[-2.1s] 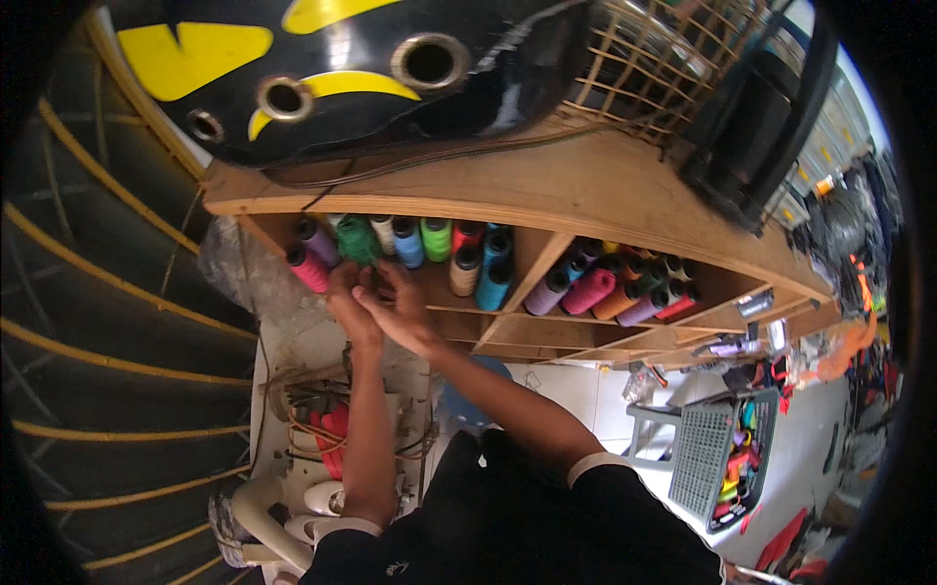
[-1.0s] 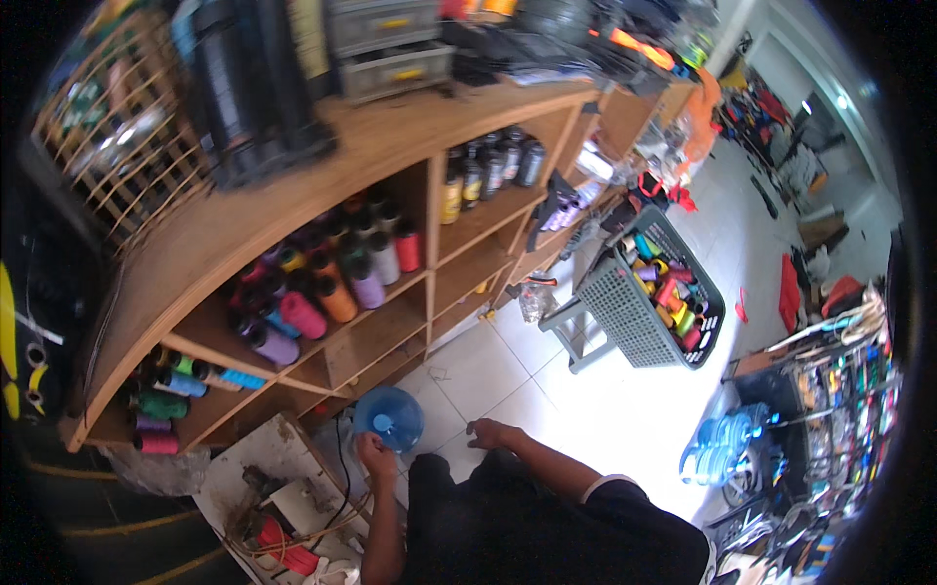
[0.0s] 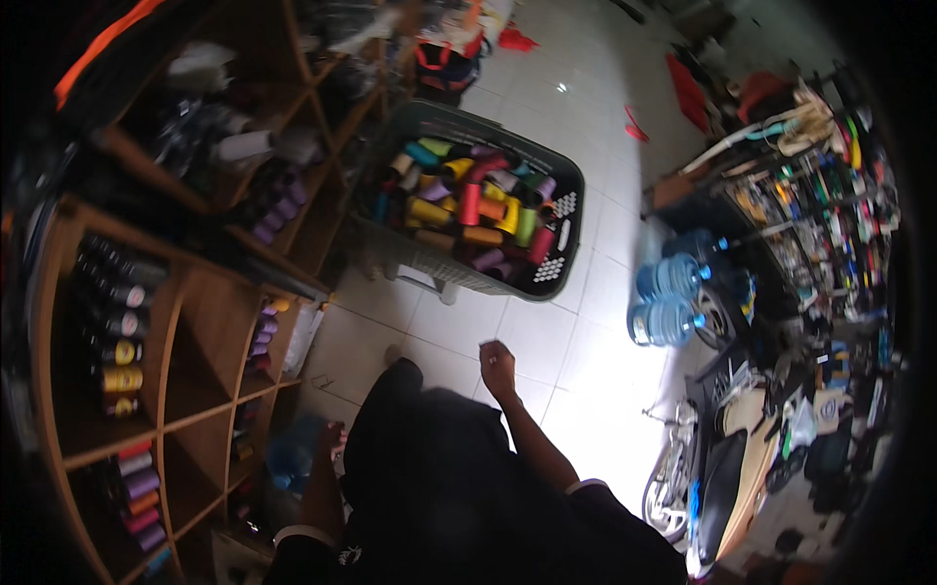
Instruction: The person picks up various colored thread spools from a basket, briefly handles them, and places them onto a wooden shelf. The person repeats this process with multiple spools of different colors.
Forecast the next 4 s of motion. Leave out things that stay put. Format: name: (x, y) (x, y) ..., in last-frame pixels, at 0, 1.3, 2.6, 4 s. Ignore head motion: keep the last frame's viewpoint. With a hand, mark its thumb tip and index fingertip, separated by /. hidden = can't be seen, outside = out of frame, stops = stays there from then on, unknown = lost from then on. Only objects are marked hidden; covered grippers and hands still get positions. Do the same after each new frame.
dark navy thread spool with salmon core: hidden hidden (490, 197) (529, 216)
left hand: (340, 422)/(343, 426) (382, 384)/(383, 385) (472, 232)/(453, 213) (527, 260)/(525, 186)
right hand: (487, 348)/(485, 348) (460, 258)/(459, 246) (503, 192)/(495, 178) (523, 183)/(524, 183)

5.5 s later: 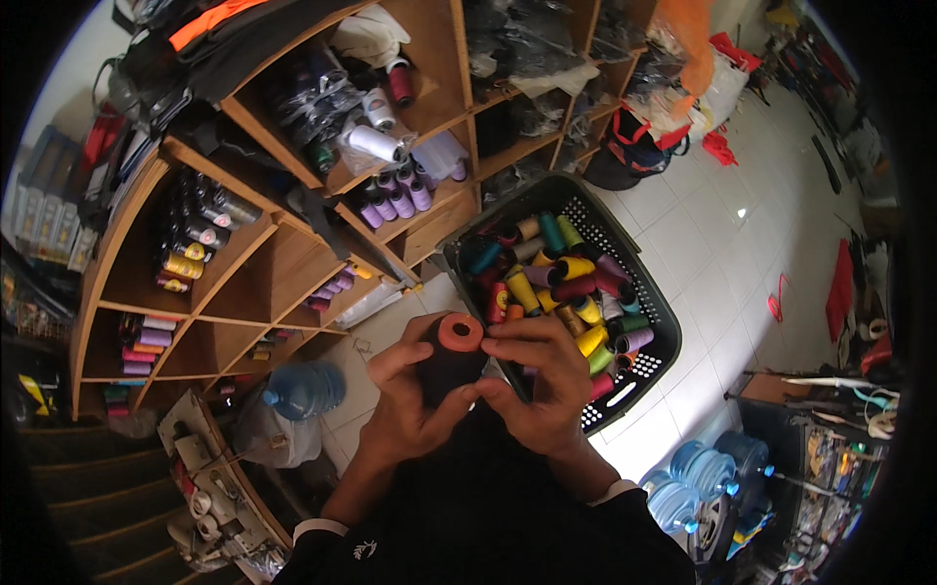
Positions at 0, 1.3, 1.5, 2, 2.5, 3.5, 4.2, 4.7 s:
dark navy thread spool with salmon core: (451, 363) (199, 451) (193, 447) (214, 441) (211, 446) (174, 437) (196, 404) (174, 428)
left hand: (477, 387)/(423, 346) (244, 454)/(221, 436) (229, 453)/(211, 441) (237, 440)/(220, 427) (240, 443)/(225, 419) (218, 442)/(200, 438) (242, 431)/(217, 393) (209, 430)/(188, 420)
right hand: (475, 382)/(489, 346) (243, 453)/(232, 431) (236, 453)/(229, 434) (301, 436)/(302, 405) (246, 448)/(234, 423) (223, 454)/(198, 421) (232, 413)/(220, 366) (201, 428)/(187, 405)

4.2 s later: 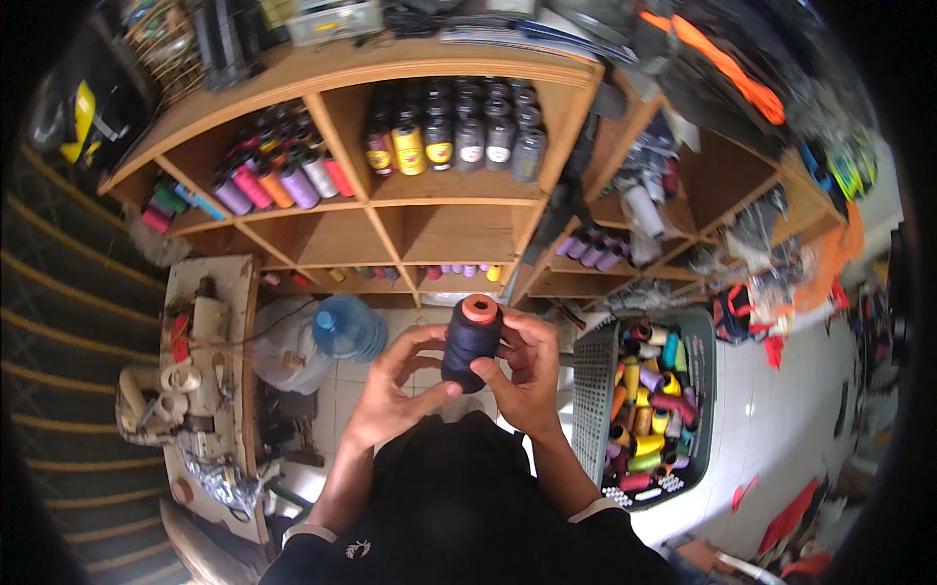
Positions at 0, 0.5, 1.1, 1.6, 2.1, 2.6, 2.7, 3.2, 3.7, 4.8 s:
dark navy thread spool with salmon core: (471, 342) (303, 317) (162, 253) (158, 210) (160, 209) (162, 212) (162, 212) (162, 212) hidden hidden
left hand: (459, 391)/(449, 331) (339, 344)/(307, 312) (182, 262)/(170, 255) (171, 215)/(162, 214) (178, 221)/(170, 220) (184, 230)/(170, 226) (184, 230)/(169, 226) (178, 237)/(173, 242) (323, 360)/(325, 360) (383, 403)/(379, 404)
right hand: (473, 369)/(507, 315) (334, 337)/(338, 300) (182, 276)/(184, 239) (169, 228)/(178, 199) (163, 242)/(180, 205) (174, 244)/(189, 219) (176, 244)/(191, 219) (178, 245)/(182, 229) (330, 361)/(335, 360) (598, 421)/(611, 419)

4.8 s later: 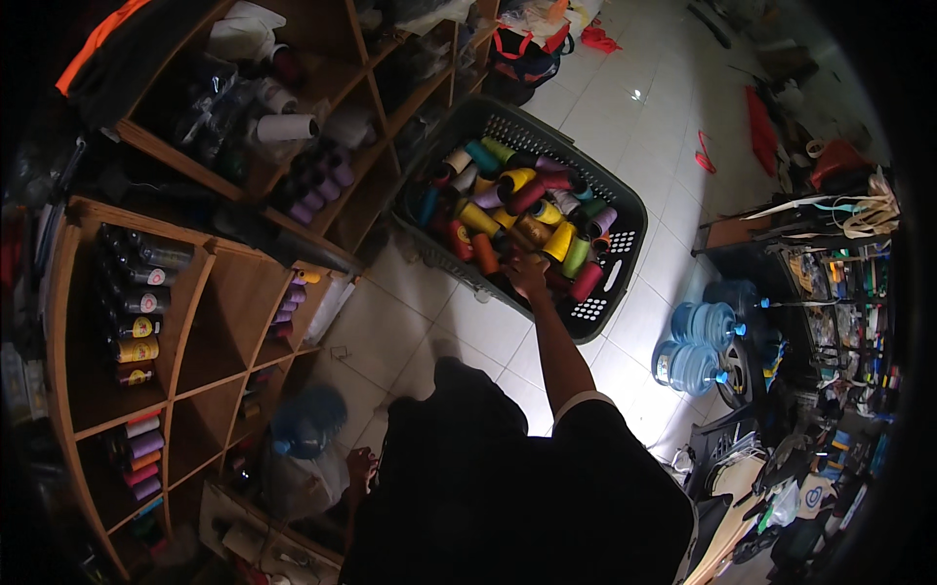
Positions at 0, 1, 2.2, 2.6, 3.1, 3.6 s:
orange thread spool: (486, 253) (491, 233) (285, 358) (295, 352) (290, 355) (272, 366)
left hand: (368, 449)/(367, 452) (364, 374)/(362, 369) (296, 388)/(282, 362) (298, 382)/(298, 360) (277, 389)/(294, 350) (263, 402)/(271, 354)
right hand: (501, 270)/(510, 255) (493, 249)/(495, 244) (334, 380)/(341, 375) (338, 393)/(348, 388) (324, 379)/(326, 375) (315, 374)/(315, 370)

